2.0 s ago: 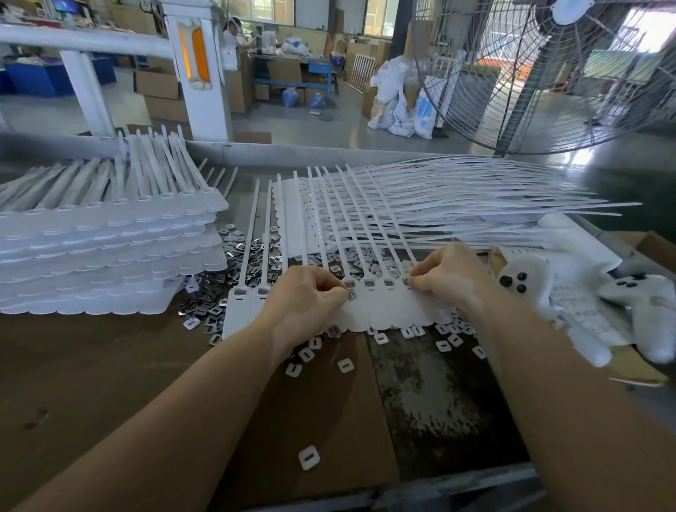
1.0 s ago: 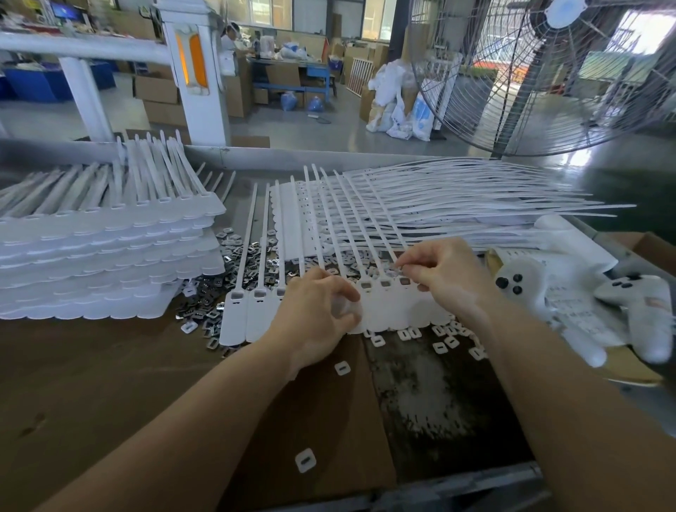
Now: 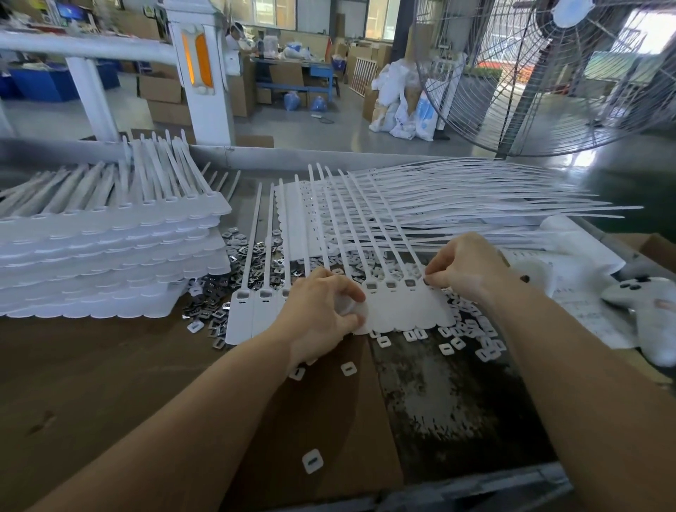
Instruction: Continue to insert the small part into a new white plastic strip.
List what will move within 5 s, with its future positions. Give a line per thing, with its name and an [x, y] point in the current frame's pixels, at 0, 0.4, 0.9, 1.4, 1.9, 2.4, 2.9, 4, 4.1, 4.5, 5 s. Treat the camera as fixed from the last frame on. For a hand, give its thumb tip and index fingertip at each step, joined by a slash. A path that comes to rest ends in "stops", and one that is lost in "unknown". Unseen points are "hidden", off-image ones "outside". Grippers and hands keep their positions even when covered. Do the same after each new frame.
left hand: [366, 313]/[368, 296] [361, 301]/[363, 294] [294, 277]/[298, 276] [296, 279]/[296, 276] [297, 279]/[298, 278] [296, 261]/[304, 258] [306, 268]/[304, 262] [242, 284]/[245, 289] [242, 284]/[245, 287] [243, 295]/[240, 291] [260, 263]/[263, 267]
right hand: [425, 276]/[421, 273] [409, 261]/[399, 259] [377, 264]/[364, 259] [378, 266]/[366, 258] [376, 262]/[364, 256] [324, 259]/[319, 254] [306, 271]/[297, 256] [351, 269]/[340, 267] stops

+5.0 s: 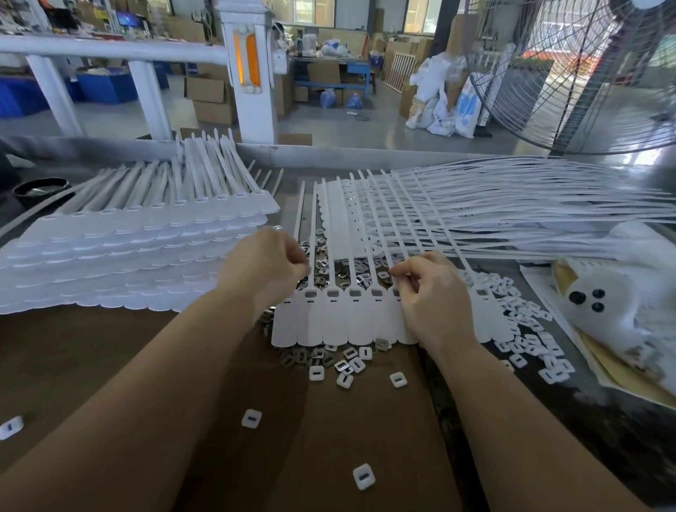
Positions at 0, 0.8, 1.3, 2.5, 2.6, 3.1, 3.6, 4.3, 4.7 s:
small white square cap: hidden hidden [363, 257] [351, 276] [337, 278] [307, 288] [308, 291] hidden hidden
left hand: [308, 262]/[311, 268] [347, 261]/[354, 261] [364, 253]/[371, 256] [344, 269]/[354, 270] [332, 271]/[341, 270] [306, 277]/[307, 283] [306, 283]/[311, 287] [322, 277]/[319, 274] [371, 268]/[383, 266]
right hand: [398, 271]/[390, 268] [401, 271]/[390, 268] [394, 268]/[385, 256] [381, 275]/[382, 272] [381, 276]/[381, 272] [381, 276]/[380, 274] [380, 277]/[379, 275] [383, 272]/[382, 270] [379, 279]/[374, 272]

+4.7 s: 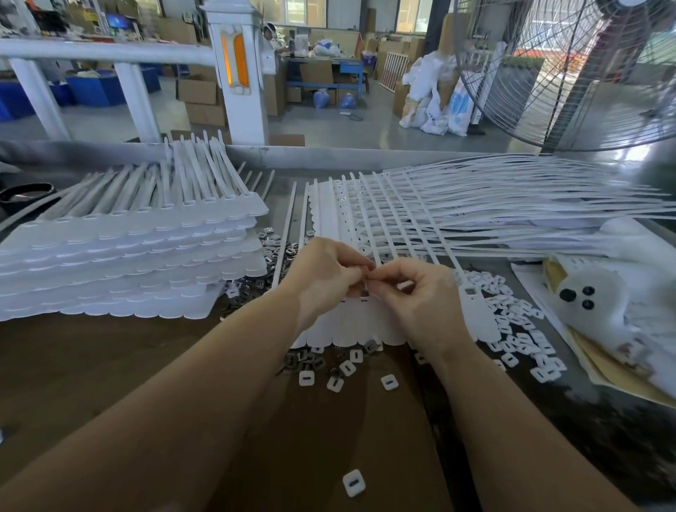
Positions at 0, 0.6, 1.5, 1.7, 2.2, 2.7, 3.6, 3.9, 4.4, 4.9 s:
left hand: [361, 270]/[373, 268] [327, 269]/[333, 271] [315, 285]/[317, 291] [314, 289]/[314, 293] [322, 292]/[317, 285] [363, 264]/[372, 265] [362, 256]/[361, 256] [361, 248]/[363, 259] [343, 284]/[337, 287] [343, 293]/[339, 294]
right hand: [369, 280]/[363, 274] [368, 283]/[365, 279] [367, 285]/[363, 282] [366, 285]/[362, 281] [404, 265]/[400, 261] [409, 271]/[401, 266] [403, 271]/[395, 267] stops

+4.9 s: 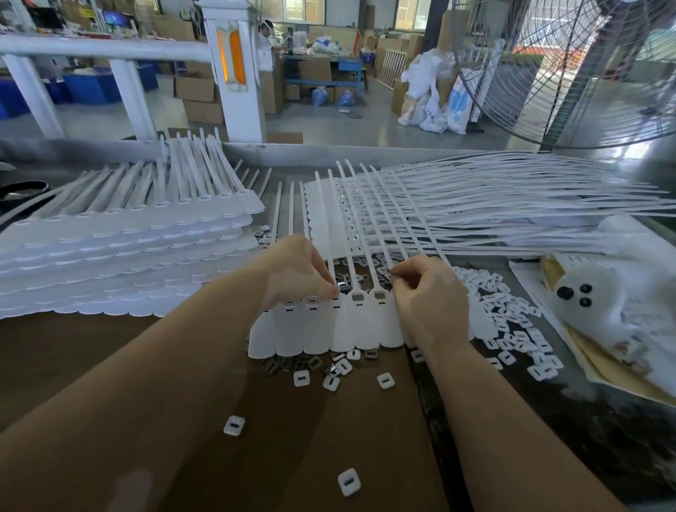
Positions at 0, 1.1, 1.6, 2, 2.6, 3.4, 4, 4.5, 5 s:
left hand: [339, 291]/[335, 292] [348, 271]/[355, 269] [363, 253]/[364, 259] [358, 278]/[361, 283] [366, 286]/[366, 286] [358, 288]/[363, 285] stops

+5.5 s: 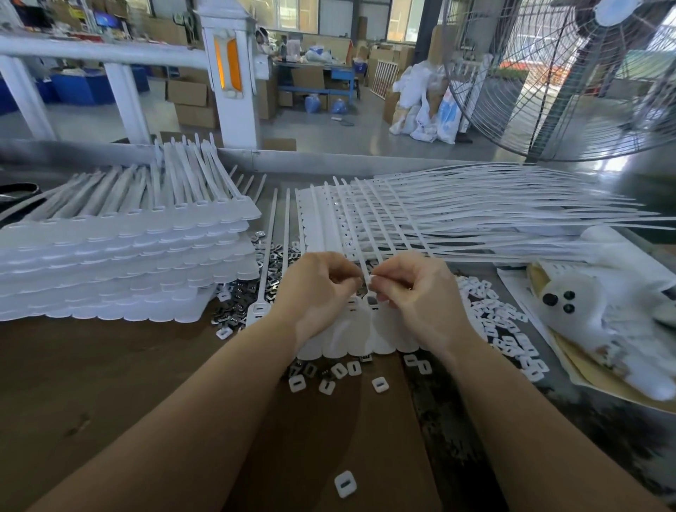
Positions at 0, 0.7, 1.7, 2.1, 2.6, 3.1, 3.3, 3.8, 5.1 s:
small white square cap: [369, 280] [376, 282] [371, 305] [371, 303] [372, 304] hidden hidden hidden hidden
left hand: [361, 278]/[369, 276] [377, 284]/[378, 281] [380, 313]/[360, 290] [379, 315]/[360, 291] [378, 314]/[361, 290] [379, 308]/[386, 297] [377, 305]/[382, 298] stops
right hand: [369, 279]/[368, 272] [377, 278]/[376, 271] [366, 292]/[364, 290] [364, 293]/[363, 293] [371, 291]/[367, 286] [391, 278]/[387, 275] [417, 266]/[407, 263] [404, 278]/[392, 273] [400, 279]/[384, 267]

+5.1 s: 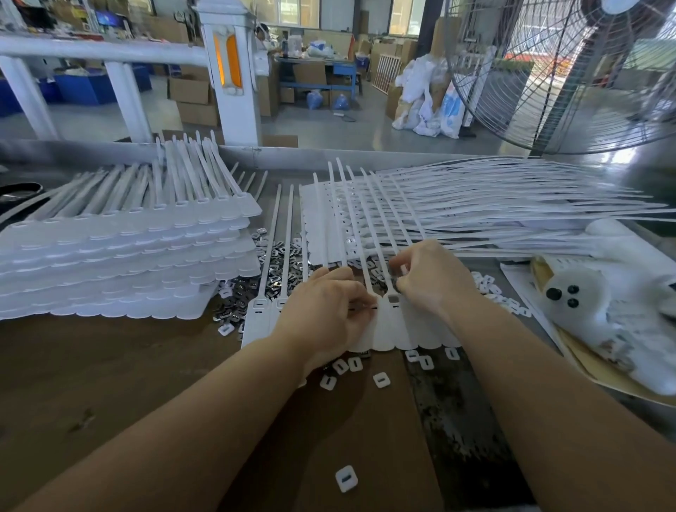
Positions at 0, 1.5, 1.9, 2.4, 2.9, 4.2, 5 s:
small white square cap: hidden [392, 277] [389, 280] [388, 291] [386, 293] [389, 299] [392, 300]
left hand: [378, 300]/[381, 292] [393, 279]/[393, 268] [384, 276]/[389, 268] [385, 290]/[380, 282] [387, 291]/[380, 282] [384, 291]/[382, 282] [387, 292]/[383, 288]
right hand: [401, 274]/[385, 262] [398, 275]/[384, 268] [394, 275]/[387, 268] [391, 287]/[381, 282] [390, 287]/[374, 286] [393, 295]/[386, 293] [459, 276]/[445, 269]

